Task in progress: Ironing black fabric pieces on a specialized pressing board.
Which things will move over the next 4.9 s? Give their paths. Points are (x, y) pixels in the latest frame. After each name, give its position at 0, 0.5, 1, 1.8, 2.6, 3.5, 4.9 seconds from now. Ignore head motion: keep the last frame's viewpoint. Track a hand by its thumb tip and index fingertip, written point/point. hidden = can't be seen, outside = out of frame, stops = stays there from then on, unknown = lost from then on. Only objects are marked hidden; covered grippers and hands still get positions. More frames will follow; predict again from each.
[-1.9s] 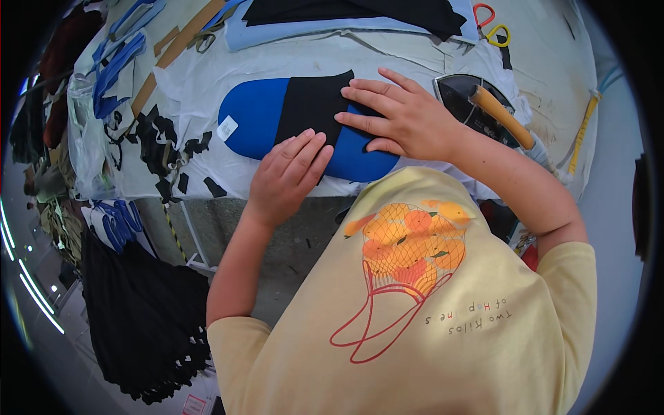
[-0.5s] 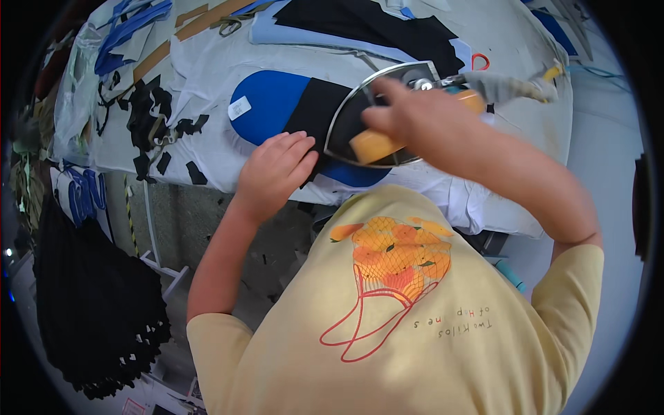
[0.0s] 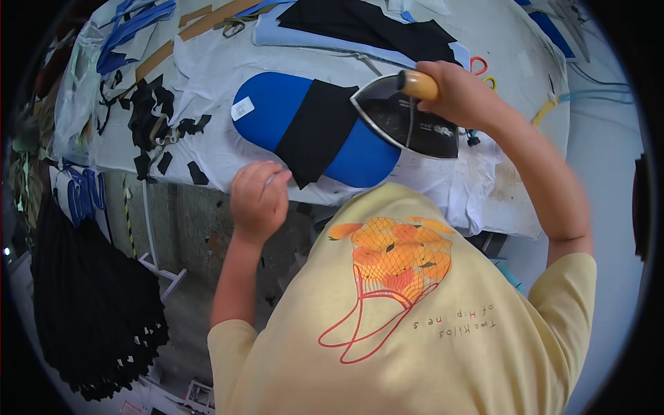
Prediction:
steam iron with wooden handle: (411, 114) (456, 141) stops
black fabric strip: (317, 131) (319, 123) (324, 108) (342, 95) (333, 99) (337, 101) (336, 110)
left hand: (280, 183)/(288, 172) (312, 177)/(320, 165) (296, 190)/(307, 174) (339, 167)/(340, 131) (316, 149)/(317, 136) (332, 145)/(348, 126) (316, 163)/(338, 153)
right hand: (424, 106)/(417, 81) (444, 124)/(460, 108) (363, 54)/(368, 61) (368, 143)/(358, 114) (350, 129)/(346, 124) (357, 87)/(366, 97) (413, 121)/(421, 98)

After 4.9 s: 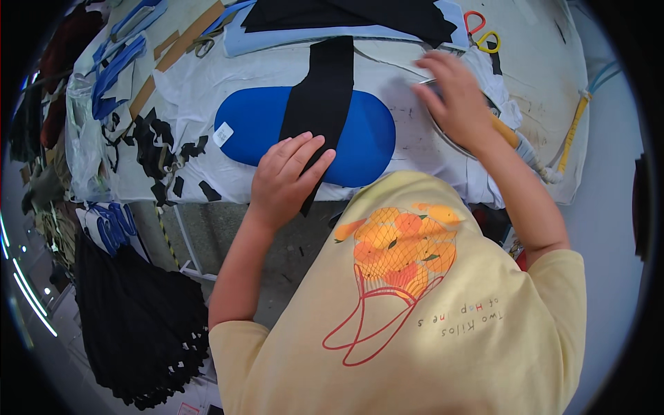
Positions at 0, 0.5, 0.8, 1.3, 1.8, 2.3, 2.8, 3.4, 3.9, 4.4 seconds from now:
steam iron with wooden handle: (462, 114) (451, 110) (374, 120) (398, 102) (460, 111) (465, 108) stops
black fabric strip: (320, 108) (322, 108) (314, 108) (308, 128) (314, 115) (322, 94) (326, 94) (323, 92) (327, 90) (332, 91)
left hand: (311, 167)/(331, 153) (315, 168)/(324, 147) (307, 167)/(305, 144) (266, 195)/(270, 172) (312, 193)/(314, 185) (333, 172)/(334, 163) (337, 168)/(337, 149) (325, 140)/(320, 129) (337, 147)/(336, 137) (349, 171)/(350, 139)
right hand: (406, 102)/(411, 74) (476, 110)/(477, 90) (403, 121)/(381, 112) (423, 87)/(410, 63) (446, 95)/(462, 76) (343, 20)/(350, 26) (370, 149)/(349, 129) (345, 121)/(342, 111) (363, 107)/(348, 104) (376, 150)/(353, 122)

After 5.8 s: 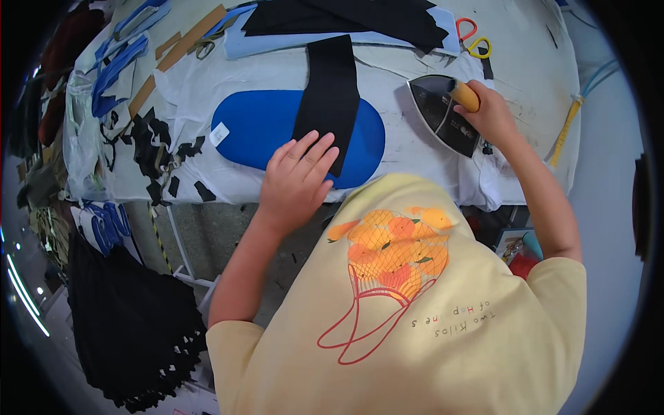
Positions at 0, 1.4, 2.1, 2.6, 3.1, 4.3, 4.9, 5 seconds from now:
steam iron with wooden handle: (448, 111) (446, 124) (460, 127) stops
black fabric strip: (329, 102) (325, 103) (251, 191) (294, 277) outside outside (238, 385) (255, 367)
left hand: (327, 181)/(337, 153) (328, 178)/(325, 159) (148, 193)/(166, 168) (139, 219)/(148, 188) (187, 366)/(149, 363) (221, 395)/(193, 377) outside (251, 385)/(234, 380)
right hand: (460, 109)/(463, 91) (450, 126)/(458, 105) (352, 133)/(351, 124) (386, 166)/(378, 157) (298, 396)/(222, 377) (248, 383)/(234, 389) (299, 385)/(294, 381) (317, 357)/(314, 352)

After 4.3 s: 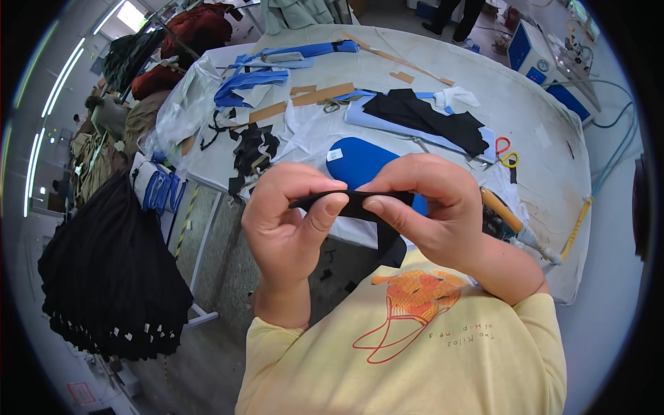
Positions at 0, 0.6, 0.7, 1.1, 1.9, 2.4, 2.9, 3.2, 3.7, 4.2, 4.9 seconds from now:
steam iron with wooden handle: (498, 214) (498, 214) (498, 214) (498, 214) (498, 214) (498, 214) (482, 212) (458, 177) (397, 160) (450, 184) (480, 215)
black fabric strip: (358, 207) (324, 247) (350, 236) (389, 197) (391, 194) (392, 193) (391, 190) (387, 191) (378, 192) (380, 202) (383, 184)
left hand: (348, 200)/(331, 185) (322, 289)/(303, 256) (342, 245)/(333, 231) (386, 166)/(382, 163) (381, 191)/(389, 172) (382, 194)/(389, 173) (382, 192)/(391, 168) (377, 190)/(387, 170) (332, 194)/(329, 181) (359, 223)/(359, 211) (366, 214)/(384, 195)
right hand: (368, 207)/(368, 192) (363, 289)/(364, 277) (384, 273)/(385, 263) (405, 188)/(411, 195) (408, 216)/(400, 190) (424, 223)/(416, 191) (488, 214)/(494, 206) (479, 191)/(473, 169) (395, 153)/(389, 144) (461, 183)/(462, 165) (484, 215)/(493, 206)

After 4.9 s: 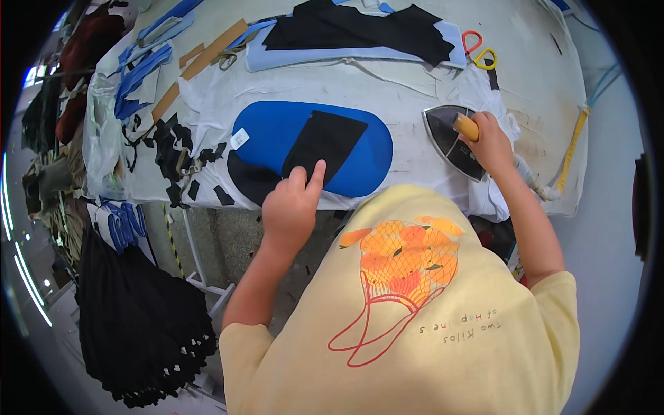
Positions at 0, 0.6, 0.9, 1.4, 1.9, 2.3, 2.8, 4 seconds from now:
steam iron with wooden handle: (459, 138) (426, 125) (367, 125) (384, 127) (460, 140) (468, 143) stops
black fabric strip: (313, 154) (316, 155) (307, 168) (313, 167) (311, 163) (296, 182) (296, 137) (322, 122)
left hand: (308, 192)/(321, 161) (310, 195)/(321, 165) (309, 212)/(310, 203) (305, 225)/(307, 224) (282, 218)/(286, 203) (239, 217)/(242, 195) (237, 166)/(245, 148) (324, 175)/(327, 142)
right hand: (463, 137)/(473, 123) (453, 135)/(447, 111) (384, 134)/(366, 126) (408, 121)/(392, 98) (461, 137)/(471, 112) (365, 155)/(343, 135) (403, 159)/(387, 135) (385, 175)/(365, 134)

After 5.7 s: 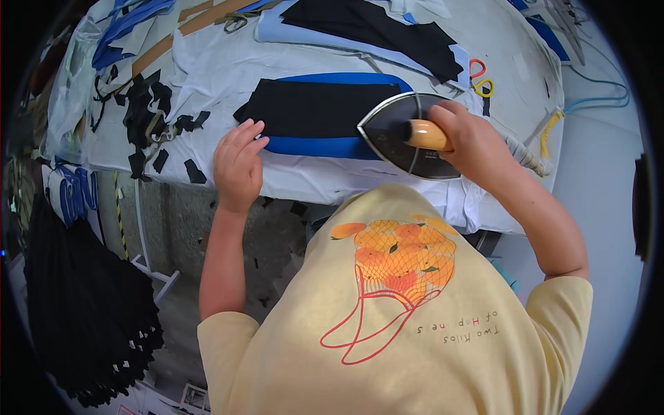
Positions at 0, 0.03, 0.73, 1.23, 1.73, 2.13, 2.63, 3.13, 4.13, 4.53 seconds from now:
steam iron with wooden handle: (417, 135) (423, 135) (465, 160) (472, 162) (472, 162) (461, 159) (455, 138) (383, 128) (457, 169) (457, 167)
black fabric strip: (314, 108) (314, 108) (330, 109) (343, 101) (342, 105) (336, 106) (332, 104) (316, 106) (337, 105) (382, 83)
left hand: (252, 149)/(265, 139) (252, 149)/(265, 139) (264, 139)/(269, 122) (266, 127)/(275, 111) (312, 142)/(331, 121) (283, 161)/(297, 133) (274, 156)/(285, 118) (265, 154)/(279, 120) (248, 141)/(262, 124) (312, 147)/(325, 131)
right hand: (438, 145)/(429, 121) (445, 145)/(438, 122) (444, 140)/(456, 135) (425, 118)/(433, 114) (395, 159)/(398, 112) (453, 160)/(468, 137) (481, 152)/(479, 131) (405, 135)/(391, 118) (439, 141)/(447, 137) (454, 60)/(450, 68)

